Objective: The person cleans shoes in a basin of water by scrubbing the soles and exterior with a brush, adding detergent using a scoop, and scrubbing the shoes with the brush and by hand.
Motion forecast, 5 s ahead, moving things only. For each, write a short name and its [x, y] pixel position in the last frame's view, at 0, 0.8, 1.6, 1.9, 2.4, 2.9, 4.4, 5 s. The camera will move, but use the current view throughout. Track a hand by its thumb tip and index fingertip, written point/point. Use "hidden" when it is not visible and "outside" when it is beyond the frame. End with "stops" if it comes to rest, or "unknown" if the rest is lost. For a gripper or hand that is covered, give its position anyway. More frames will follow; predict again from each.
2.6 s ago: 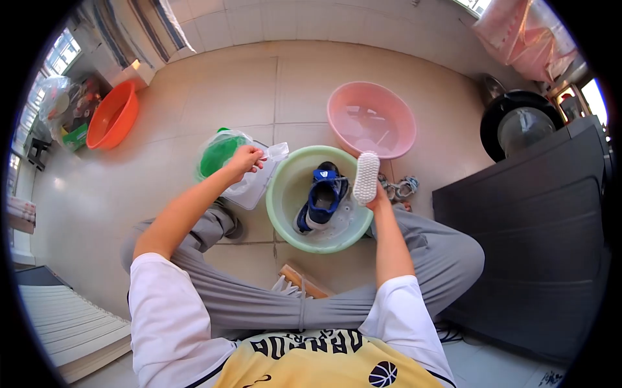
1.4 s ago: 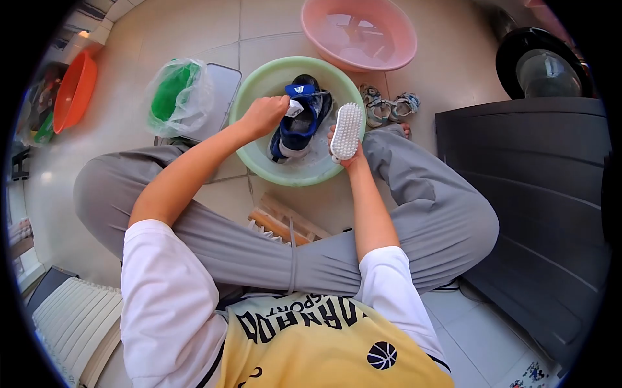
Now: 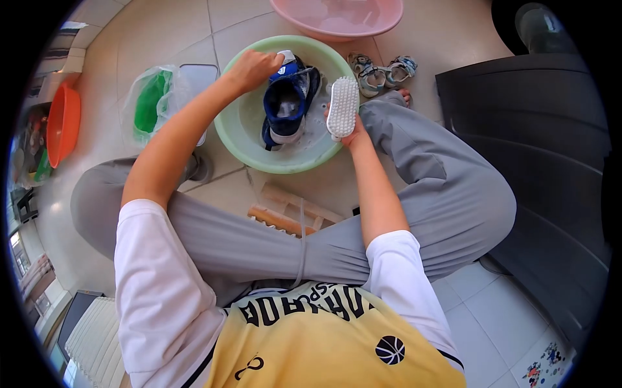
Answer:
white scrub brush with blue handle: [342, 107] [338, 102] [326, 93] [324, 88] [323, 88] [333, 93] [322, 105] [323, 107]
small white detergent scoop: [286, 58] [267, 71] [156, 109] [151, 109] hidden hidden hidden hidden
left hand: [271, 64]/[271, 62] [259, 77]/[251, 77] [150, 106]/[148, 111] [138, 102]/[138, 103] [171, 63]/[160, 69] [281, 104]/[274, 102] [283, 111]/[284, 115] [272, 123]/[275, 128]
right hand: [343, 102]/[330, 103] [341, 96]/[329, 95] [327, 89]/[315, 91] [328, 86]/[316, 86] [331, 87]/[321, 90] [333, 84]/[341, 83] [325, 97]/[338, 94] [325, 99]/[337, 97]

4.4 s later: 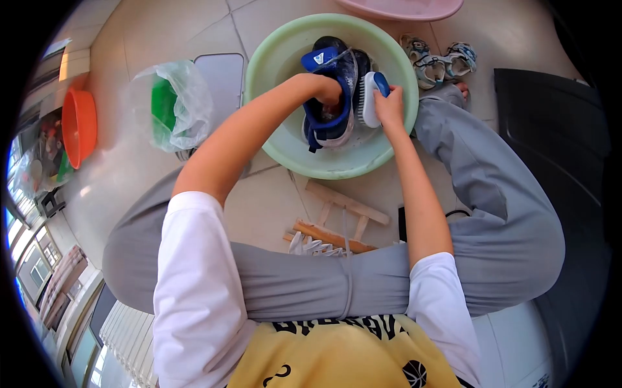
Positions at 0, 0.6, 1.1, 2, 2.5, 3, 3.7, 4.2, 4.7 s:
white scrub brush with blue handle: [372, 98] [373, 98] [371, 98] [372, 98] [350, 111] [328, 104] [327, 102] [323, 86] hidden
navy blue sneaker: [331, 93] [330, 95] [329, 95] [328, 95] [323, 92] [324, 86] [327, 84] [322, 71] [319, 67]
left hand: [329, 107]/[329, 110] [317, 124]/[320, 127] [297, 116]/[297, 101] [327, 108]/[331, 108] [333, 127]/[320, 127] [328, 130]/[316, 115] [323, 121]/[310, 107] [318, 101]/[307, 88] [316, 105]/[308, 87]
right hand: [376, 88]/[391, 85] [376, 90]/[388, 87] [376, 91]/[387, 90] [376, 91]/[387, 89] [341, 91]/[343, 82] [323, 87]/[330, 86] [321, 87]/[328, 85] [320, 66]/[334, 58] [317, 63]/[333, 55]

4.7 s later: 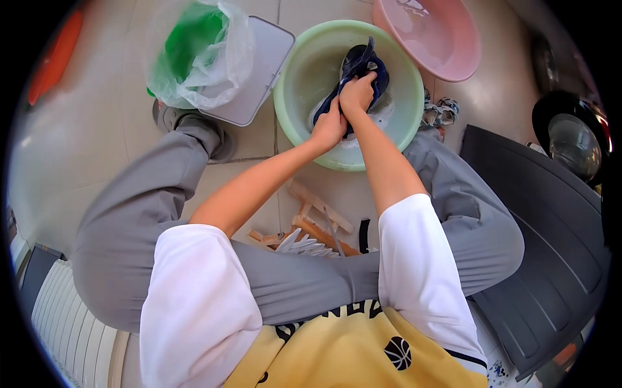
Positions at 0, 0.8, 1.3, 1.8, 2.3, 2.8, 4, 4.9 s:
left hand: [343, 113]/[338, 95] [369, 80]/[374, 76] [345, 83]/[340, 76] [342, 85]/[341, 84] [345, 86]/[344, 86] [343, 79]/[342, 79] [350, 81]/[348, 80] [353, 82]/[348, 84]
right hand: [354, 77]/[369, 76] [344, 80]/[353, 80] [355, 89]/[363, 96] [356, 79]/[358, 87] [354, 83]/[357, 91] [355, 94]/[365, 107] [360, 79]/[357, 94] [362, 82]/[367, 89]

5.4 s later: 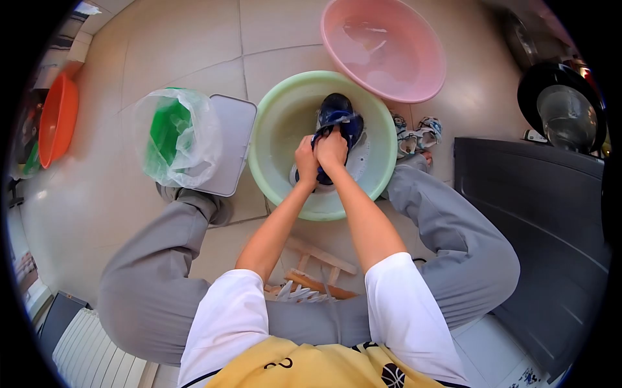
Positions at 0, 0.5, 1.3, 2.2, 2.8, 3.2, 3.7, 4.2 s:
white scrub brush with blue handle: hidden hidden hidden hidden [376, 179] [366, 175] [357, 173] [374, 166]
navy blue sneaker: [334, 131] [335, 133] [338, 138] [338, 136] [330, 142] [322, 122] [326, 124] [329, 137]
left hand: [318, 139]/[316, 138] [314, 134]/[313, 132] [323, 141]/[319, 143] [329, 144]/[326, 143] [313, 151]/[310, 150] [307, 138]/[306, 129] [313, 148]/[313, 135] [305, 145]/[308, 139]
right hand: [327, 132]/[332, 131] [329, 140]/[335, 129] [332, 140]/[337, 129] [339, 133]/[345, 132] [368, 172]/[380, 156] [365, 176]/[378, 171] [355, 175]/[369, 170] [371, 173]/[383, 170]

